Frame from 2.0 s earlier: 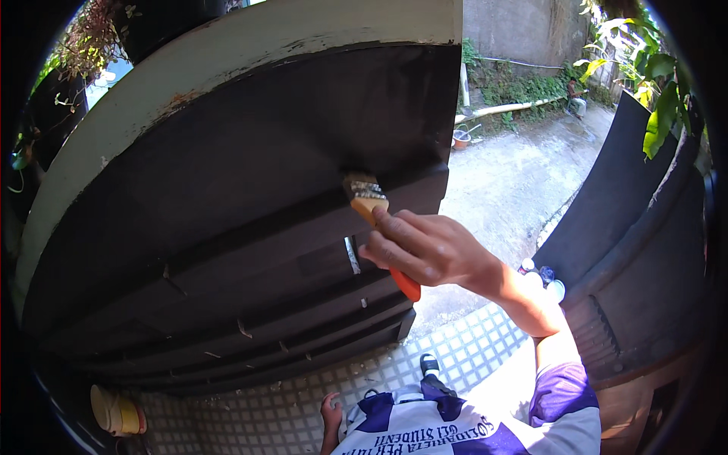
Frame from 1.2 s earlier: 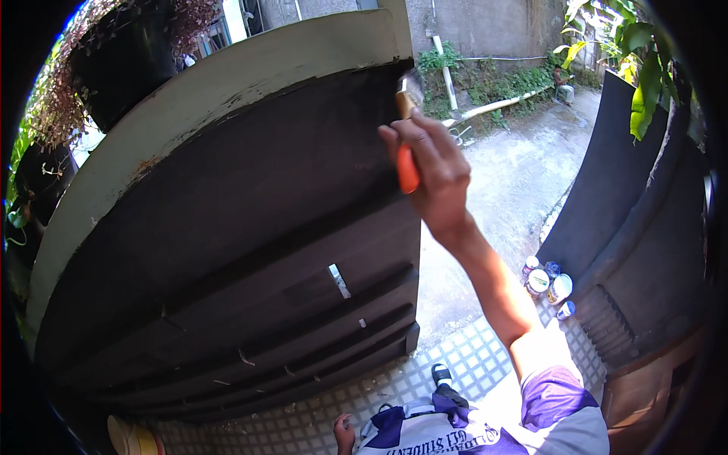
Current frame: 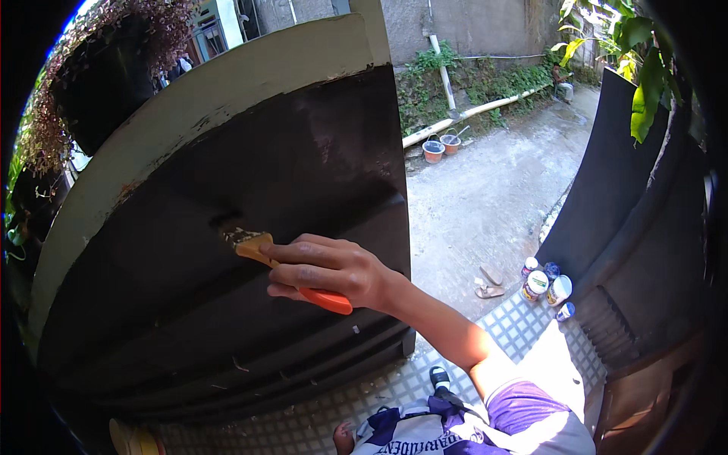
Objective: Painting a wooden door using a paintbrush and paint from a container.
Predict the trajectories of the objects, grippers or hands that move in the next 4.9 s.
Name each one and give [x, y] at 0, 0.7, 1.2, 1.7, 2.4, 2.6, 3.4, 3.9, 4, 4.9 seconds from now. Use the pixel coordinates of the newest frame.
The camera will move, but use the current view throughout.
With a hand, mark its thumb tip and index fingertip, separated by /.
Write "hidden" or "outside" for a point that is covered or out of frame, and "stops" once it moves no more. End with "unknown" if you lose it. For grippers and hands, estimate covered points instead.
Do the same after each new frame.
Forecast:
wooden paintbrush with orange-tipped handle: [279, 262] [282, 262] [285, 267] [373, 259] [425, 295] [433, 251] [342, 293] [411, 237] [381, 243] [424, 215]
left hand: [347, 431]/[347, 421] [347, 429]/[348, 421] [350, 432]/[350, 424] [346, 428]/[347, 420] [323, 363]/[311, 352] [332, 341]/[312, 326] [337, 319]/[330, 310] [333, 336]/[323, 325] [334, 336]/[324, 325] [344, 332]/[333, 320]
right hand: [285, 276]/[289, 262] [290, 277]/[292, 269] [297, 289]/[297, 270] [374, 277]/[379, 259] [440, 307]/[437, 295] [440, 275]/[443, 257] [340, 307]/[338, 288] [404, 245]/[413, 228] [372, 257]/[382, 239] [425, 223]/[418, 214]

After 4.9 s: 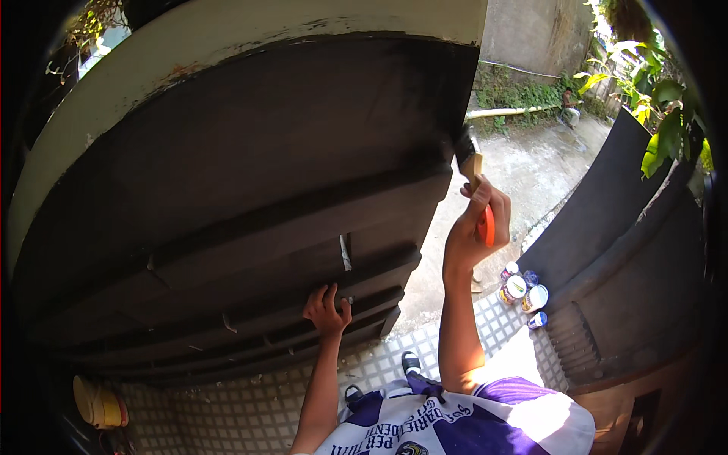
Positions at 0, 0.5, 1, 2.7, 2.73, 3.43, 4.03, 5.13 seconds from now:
wooden paintbrush with orange-tipped handle: [478, 185] [469, 188] [387, 164] [460, 131] [447, 131] [396, 207] [341, 243] outside
left hand: [343, 300]/[335, 286] [345, 300]/[339, 283] [347, 301]/[340, 284] [332, 412]/[310, 405] [330, 418]/[306, 408] [276, 449]/[270, 441] [239, 398]/[244, 390] [249, 408]/[261, 395]
right hand: [479, 193]/[470, 184] [468, 185]/[459, 185] [363, 189]/[372, 184] [462, 154]/[446, 138] [456, 147]/[441, 134] [400, 217]/[403, 199] [358, 265]/[359, 246] outside

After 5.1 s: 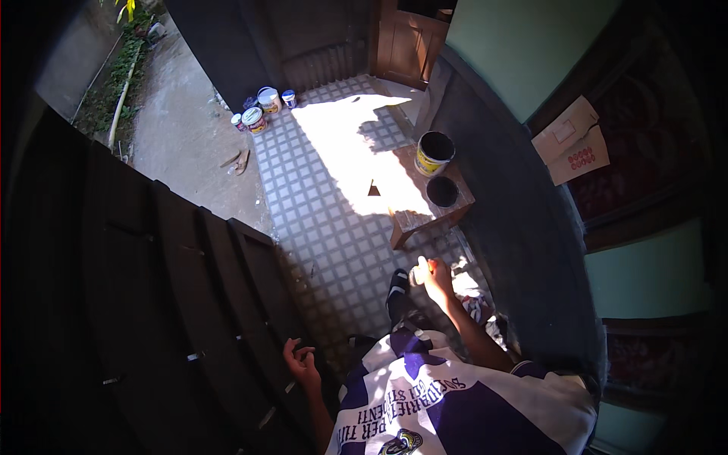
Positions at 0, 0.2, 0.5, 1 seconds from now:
wooden paintbrush with orange-tipped handle: [424, 271] [453, 252] [476, 244] [470, 230]
left hand: [309, 354]/[290, 340] [301, 300]/[287, 289] [343, 255]/[341, 247] [359, 221]/[353, 216]
right hand: [420, 260]/[422, 270] [446, 247]/[447, 251] [472, 245]/[473, 250] [463, 230]/[467, 229]

